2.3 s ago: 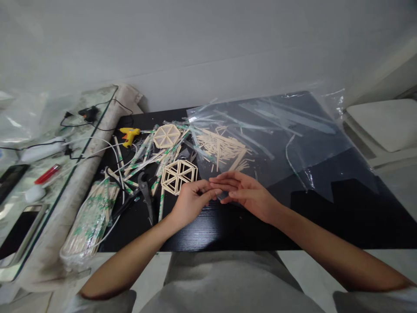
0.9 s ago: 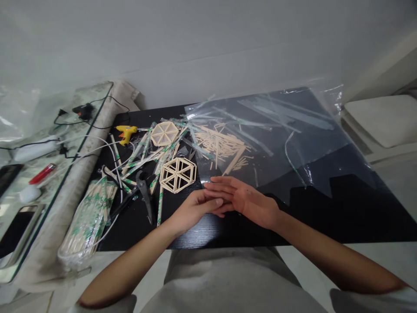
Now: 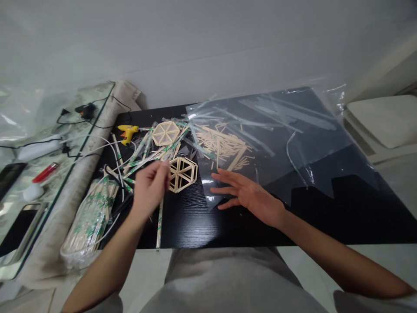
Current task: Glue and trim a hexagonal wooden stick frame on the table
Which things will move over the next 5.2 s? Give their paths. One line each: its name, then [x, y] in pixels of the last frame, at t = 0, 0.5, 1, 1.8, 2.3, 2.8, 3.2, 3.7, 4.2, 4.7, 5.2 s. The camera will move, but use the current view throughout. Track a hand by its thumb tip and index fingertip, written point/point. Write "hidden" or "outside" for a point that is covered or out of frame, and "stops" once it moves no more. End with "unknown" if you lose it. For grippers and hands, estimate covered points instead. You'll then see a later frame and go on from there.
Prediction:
pair of bare wooden chopsticks: [236, 159] [236, 159] [236, 159] [220, 211] [155, 152] [146, 153] [146, 157] [138, 161] stops
left hand: [168, 162]/[168, 181] [158, 167]/[154, 167] [214, 216]/[220, 214] [200, 213]/[195, 213] [136, 155]/[134, 163] [135, 161]/[130, 162] [139, 167]/[132, 170] [214, 224]/[222, 222] [232, 236]/[239, 212] [216, 213]/[223, 195] [228, 218]/[229, 194]
right hand: [247, 185]/[220, 172] [231, 205]/[228, 171] [246, 179]/[237, 175] [249, 183]/[238, 178] [257, 183]/[251, 176] [221, 242]/[210, 237] [223, 244]/[218, 249] [242, 183]/[234, 182] [244, 185]/[236, 180] [238, 191]/[226, 182] [241, 183]/[231, 179]

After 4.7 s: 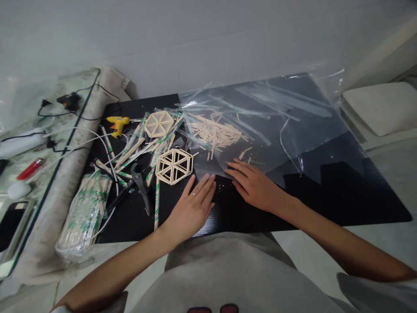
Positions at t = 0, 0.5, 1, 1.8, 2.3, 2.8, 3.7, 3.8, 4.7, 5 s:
large clear plastic bag: [268, 129] [268, 127] [269, 126] [267, 126] [267, 126] [266, 127] [268, 132] [268, 133] [271, 147] [272, 149]
left hand: [213, 203]/[219, 185] [224, 207]/[225, 185] [229, 231]/[241, 217] [224, 212]/[231, 192] [221, 201]/[219, 179] [210, 197]/[211, 185] [212, 208]/[219, 196] [210, 209]/[218, 198] [213, 219]/[222, 211] [208, 202]/[213, 191]
right hand: [234, 181]/[222, 172] [237, 173]/[227, 169] [237, 170]/[229, 166] [238, 168]/[230, 167] [239, 167]/[230, 166] [240, 175]/[228, 172] [242, 174]/[234, 172] [245, 170]/[237, 166] [233, 178]/[228, 161] [233, 177]/[228, 161]

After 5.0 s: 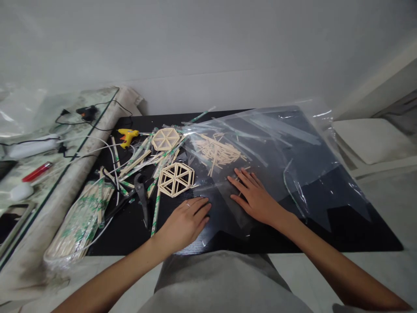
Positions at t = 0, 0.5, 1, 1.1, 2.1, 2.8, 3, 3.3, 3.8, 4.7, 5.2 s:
large clear plastic bag: [268, 170] [270, 169] hidden hidden [270, 162] stops
left hand: [207, 218]/[212, 207] [195, 201]/[200, 193] [187, 210]/[194, 207] [186, 208]/[194, 204] [188, 192]/[183, 159] [225, 219]/[227, 199] [224, 211]/[227, 199] [221, 200]/[223, 201] [216, 198]/[221, 196] stops

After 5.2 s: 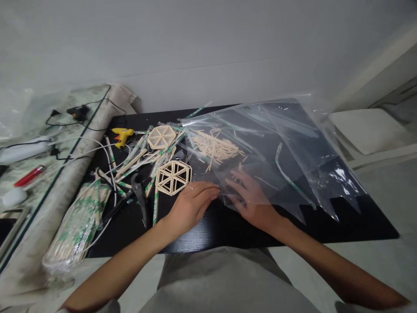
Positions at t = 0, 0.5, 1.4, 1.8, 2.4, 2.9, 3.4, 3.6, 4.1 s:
large clear plastic bag: [270, 155] [274, 164] [275, 166] [275, 166] [275, 166] [276, 173] stops
left hand: [213, 197]/[221, 193] [216, 215]/[225, 212] [215, 215]/[221, 211] [216, 216]/[220, 207] [215, 219]/[227, 208] [215, 232]/[229, 221] [218, 236]/[231, 223] [217, 238]/[231, 226] [219, 240]/[231, 226]
right hand: [231, 194]/[225, 182] [229, 182]/[228, 166] [233, 180]/[232, 164] [237, 200]/[229, 186] [233, 193]/[230, 175] [229, 182]/[228, 165] [229, 167]/[229, 150] [227, 154]/[228, 136] [230, 133]/[233, 135]

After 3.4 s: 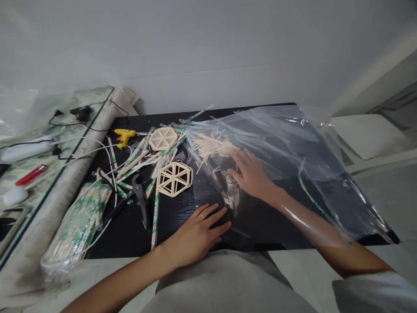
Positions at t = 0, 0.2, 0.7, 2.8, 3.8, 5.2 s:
large clear plastic bag: [279, 176] [280, 175] [278, 177] [283, 166] [279, 171] [271, 170]
left hand: [217, 239]/[231, 226] [217, 240]/[230, 228] [219, 242]/[231, 228] [221, 234]/[234, 218] [223, 233]/[234, 216] [227, 243]/[239, 224]
right hand: [230, 169]/[230, 152] [228, 156]/[229, 139] [231, 135]/[234, 138] [248, 97]/[275, 66] [221, 148]/[220, 136] [214, 125]/[223, 104]

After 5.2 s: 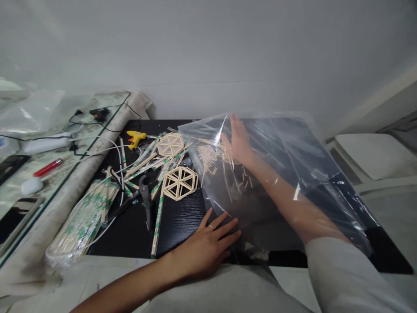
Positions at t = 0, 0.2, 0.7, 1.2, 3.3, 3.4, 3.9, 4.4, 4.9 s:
large clear plastic bag: [277, 183] [274, 178] [281, 171] [287, 172] [272, 184] [271, 183] [266, 173] stops
left hand: [228, 253]/[242, 234] [228, 255]/[243, 236] [230, 259]/[245, 240] [200, 198]/[208, 205] [190, 117]/[189, 116] [189, 117]/[189, 116] [187, 116]/[190, 114] [186, 116]/[177, 107] [212, 129]/[208, 131]
right hand: [222, 134]/[233, 115] [222, 126]/[245, 102] [232, 106]/[278, 87] [266, 83]/[324, 63] [260, 142]/[282, 130] [261, 147]/[275, 137] [253, 150]/[249, 127] [247, 146]/[242, 134] [242, 141]/[242, 133]

